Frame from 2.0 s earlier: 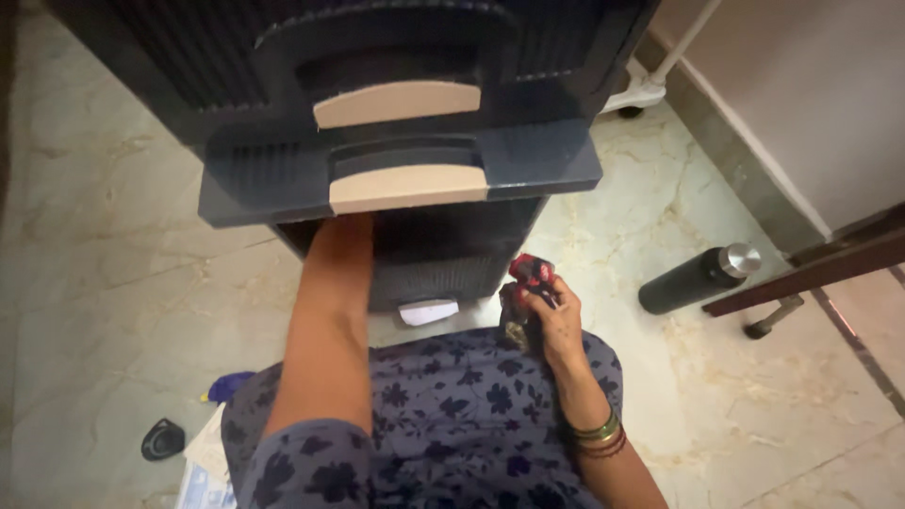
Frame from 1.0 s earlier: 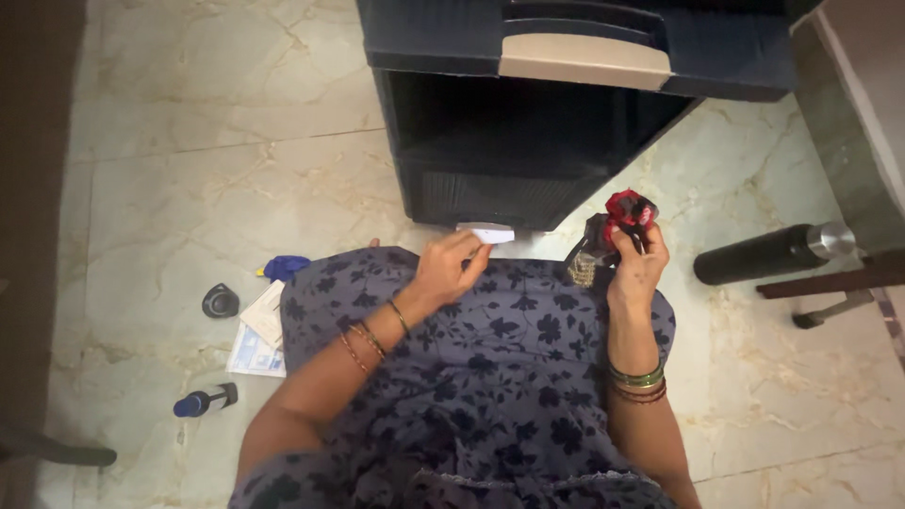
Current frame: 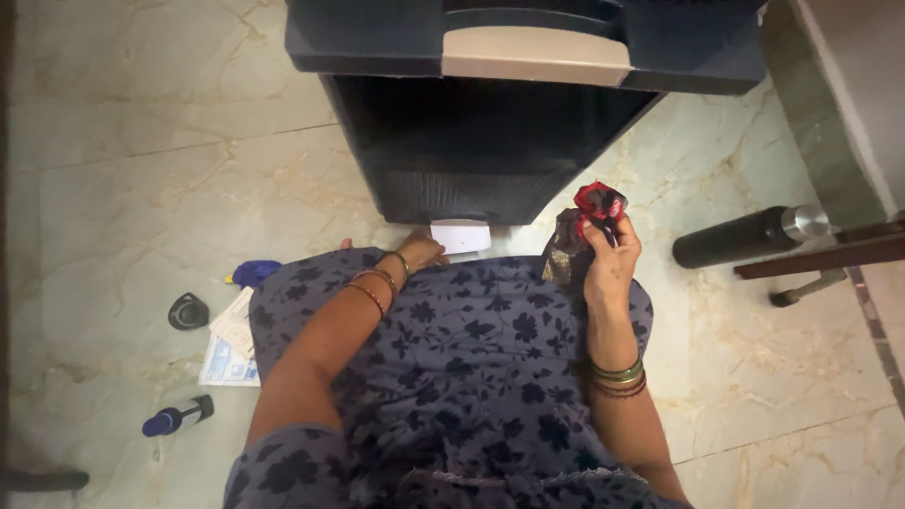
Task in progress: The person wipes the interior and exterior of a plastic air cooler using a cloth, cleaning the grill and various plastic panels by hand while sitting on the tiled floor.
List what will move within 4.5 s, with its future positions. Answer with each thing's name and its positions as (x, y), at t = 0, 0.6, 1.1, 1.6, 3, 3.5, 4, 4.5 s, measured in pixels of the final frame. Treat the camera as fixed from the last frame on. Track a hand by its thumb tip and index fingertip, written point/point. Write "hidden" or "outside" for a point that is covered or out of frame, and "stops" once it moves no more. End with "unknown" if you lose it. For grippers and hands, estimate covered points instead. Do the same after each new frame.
red and black cloth: (590, 219) (587, 221) (588, 223) (595, 222) (581, 235) (593, 239) (596, 233) (600, 230)
left hand: (443, 246)/(446, 243) (442, 225)/(436, 221) (298, 269)/(294, 261) (285, 290)/(233, 269) (473, 36)/(495, 37) (252, 262)/(248, 255) (297, 307)/(285, 282) (241, 305)/(231, 302)
right hand: (585, 224)/(597, 202) (584, 227)/(595, 205) (586, 230)/(597, 206) (591, 232)/(598, 209) (580, 241)/(589, 220) (590, 245)/(605, 223) (591, 240)/(601, 219) (596, 238)/(605, 217)

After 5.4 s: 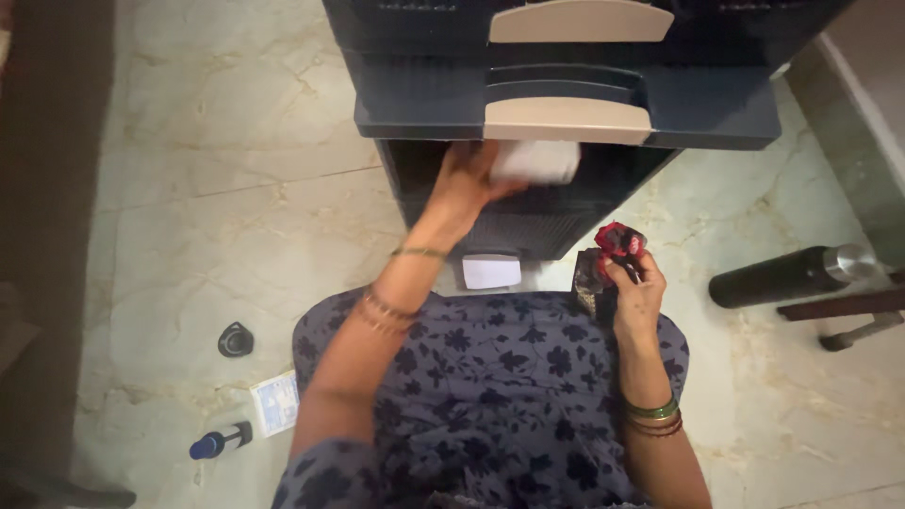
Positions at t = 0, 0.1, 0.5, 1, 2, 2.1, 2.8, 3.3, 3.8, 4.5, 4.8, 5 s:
cream paper packet: (537, 161) (535, 159) (527, 149) (515, 135) stops
white and blue printed packet: (277, 403) (277, 403) (277, 403) (277, 403) (277, 403) (277, 403) (277, 403) (277, 403) (277, 403) (252, 337) (319, 293) (416, 246)
crumpled blue piece: hidden hidden hidden hidden (255, 356) (257, 368) (505, 215) hidden hidden hidden hidden hidden
left hand: (499, 144)/(502, 131) (506, 134)/(504, 115) (368, 248)/(373, 228) (317, 345)/(301, 327) (227, 359)/(243, 337) (237, 357)/(242, 348) (510, 190)/(519, 181) (416, 246)/(422, 235) (318, 397)/(260, 388) (261, 346)/(257, 333) (316, 305)/(305, 286) (409, 262)/(394, 228)

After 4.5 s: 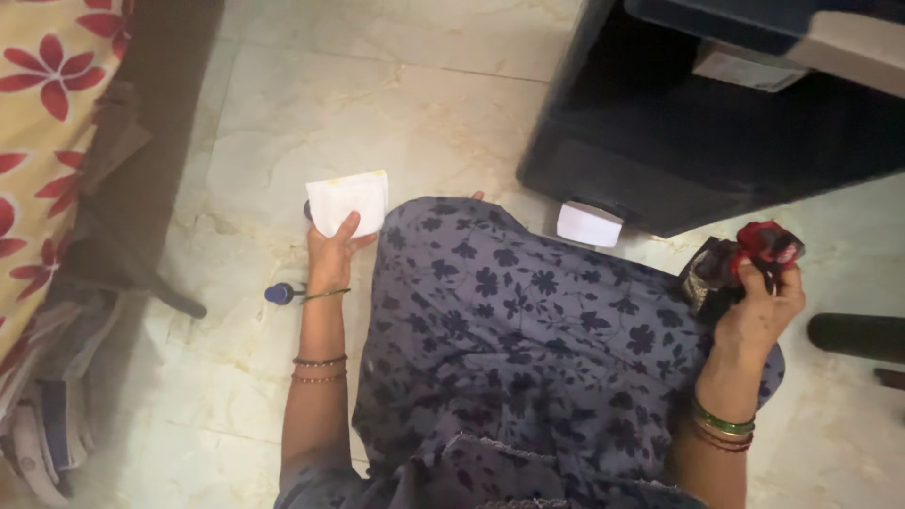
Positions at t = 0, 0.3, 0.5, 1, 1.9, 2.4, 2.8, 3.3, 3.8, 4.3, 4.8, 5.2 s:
red and black cloth: (749, 257) (753, 257) (751, 261) (751, 263) (734, 260) (736, 257) (738, 262) (738, 264) (741, 265) (707, 257) (612, 256) (617, 262)
black flask lid: (308, 211) (308, 211) (308, 211) (308, 211) (315, 203) (325, 207) (360, 169) (452, 163) (477, 184) (494, 196) (587, 253) (598, 265)
white and blue printed packet: (348, 202) (441, 180) (581, 163) (606, 118) (642, 54) stops
left hand: (353, 214)/(351, 200) (431, 192)/(424, 169) (556, 180)/(556, 137) (628, 131)/(655, 61) (339, 212)/(315, 189) (341, 216)/(313, 192) (375, 182)/(349, 150) (418, 153)/(461, 145) (448, 179)/(479, 161) (459, 190)/(497, 175) (579, 269)/(583, 233) (597, 294)/(598, 249)
right hand: (744, 261)/(765, 240) (751, 265)/(778, 248) (744, 267)/(771, 247) (741, 267)/(764, 245) (728, 265)/(748, 244) (728, 265)/(747, 244) (732, 267)/(751, 247) (732, 272)/(755, 251) (731, 271)/(755, 250) (708, 268)/(729, 249) (613, 275)/(627, 243) (619, 278)/(621, 262)

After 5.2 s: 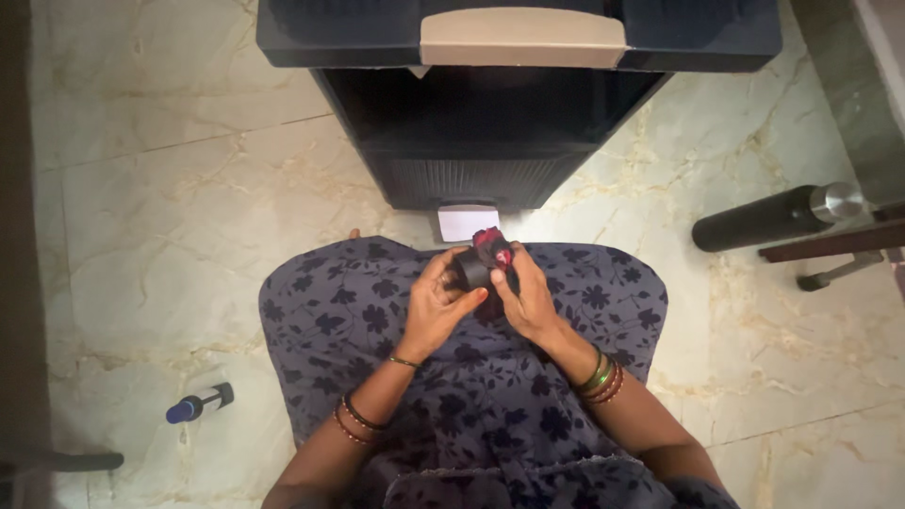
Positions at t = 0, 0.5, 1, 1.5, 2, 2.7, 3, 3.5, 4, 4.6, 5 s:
red and black cloth: (493, 254) (492, 269) (471, 270) (465, 266) (483, 277) (482, 275) (501, 268) (477, 274) (502, 261) (514, 262) (476, 288)
black flask lid: (471, 267) (444, 268) (448, 264) (450, 283) (447, 274) (469, 293) (480, 286) (456, 292) (479, 281) (450, 253) (438, 248)
left hand: (483, 293)/(469, 251) (417, 268)/(453, 241) (442, 261)/(451, 252) (439, 267)/(443, 251) (430, 274)/(451, 262) (490, 311)/(471, 266) (491, 306)/(478, 258) (470, 295)/(459, 260) (489, 311)/(475, 251) (429, 253)/(445, 243) (399, 244)/(429, 237)
right hand: (499, 269)/(498, 253) (507, 263)/(502, 249) (476, 285)/(484, 269) (472, 306)/(463, 272) (477, 300)/(482, 279) (475, 255)/(477, 248) (500, 240)/(504, 232) (462, 289)/(458, 255) (502, 233)/(500, 224) (518, 246)/(527, 226) (470, 293)/(454, 274)

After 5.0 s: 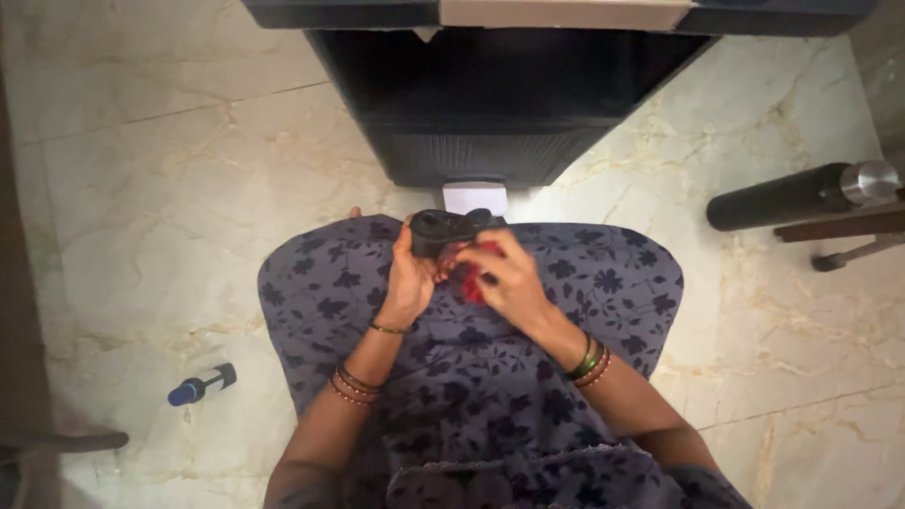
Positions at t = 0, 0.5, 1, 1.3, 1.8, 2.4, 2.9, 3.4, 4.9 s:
red and black cloth: (481, 273) (474, 263) (486, 281) (494, 282) (524, 245) (524, 250) (491, 252) (489, 242) (527, 273)
black flask lid: (441, 230) (442, 245) (446, 242) (459, 234) (479, 243) (453, 233) (455, 240) (464, 250) (467, 240)
left hand: (401, 225)/(432, 219) (429, 243)/(442, 225) (437, 241)/(443, 218) (462, 255)/(447, 221) (486, 276)/(482, 253) (411, 234)/(445, 212) (454, 250)/(451, 225) (488, 267)/(468, 239) (436, 231)/(457, 232)
right hand: (474, 278)/(459, 259) (474, 257)/(475, 243) (474, 277)/(476, 265) (485, 272)/(489, 263) (516, 232)/(511, 226) (522, 228)/(520, 221) (470, 286)/(482, 226) (475, 272)/(481, 232) (499, 251)/(502, 238)

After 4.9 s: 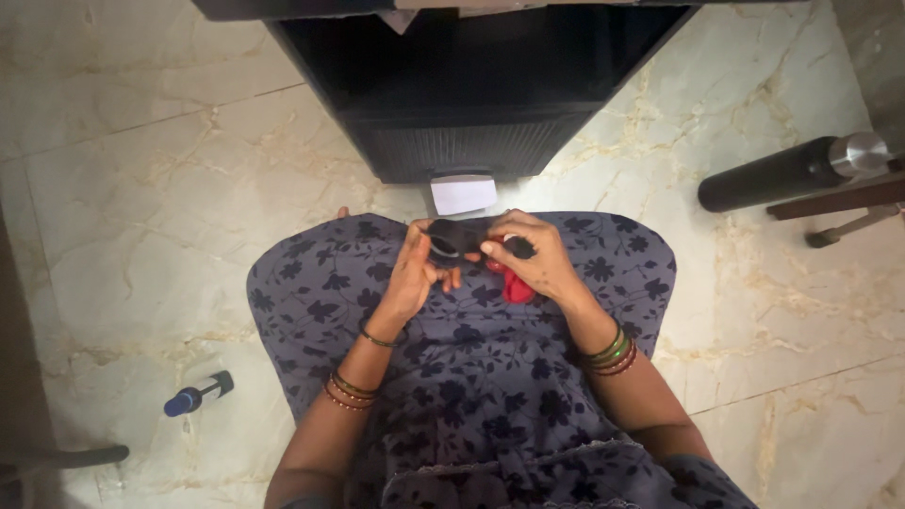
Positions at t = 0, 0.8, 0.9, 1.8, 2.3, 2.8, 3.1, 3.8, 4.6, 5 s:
red and black cloth: (515, 269) (515, 268) (516, 268) (615, 240) (670, 196) (672, 221) (546, 250) (533, 257) (552, 241) (522, 250)
black flask lid: (452, 239) (464, 237) (465, 237) (593, 195) (661, 151) (746, 136) stops
small dark bottle with blue cap: (198, 393) (198, 393) (198, 393) (198, 393) (198, 393) (198, 393) (198, 393) (198, 393) (203, 404) (221, 272)
left hand: (422, 231)/(443, 231) (440, 239)/(450, 232) (441, 240)/(450, 233) (430, 246)/(439, 230) (426, 250)/(435, 237) (432, 250)/(439, 234) (445, 257)/(448, 228) (421, 329)/(417, 308) (214, 382)/(184, 397) (246, 266)/(207, 255)
right hand: (485, 248)/(488, 235) (496, 235)/(498, 234) (495, 235)/(498, 235) (612, 195)/(614, 200) (674, 172)/(672, 163) (677, 196)/(684, 185) (546, 274)/(567, 211) (529, 251)/(531, 229) (539, 236)/(538, 226) (513, 247)/(514, 228)

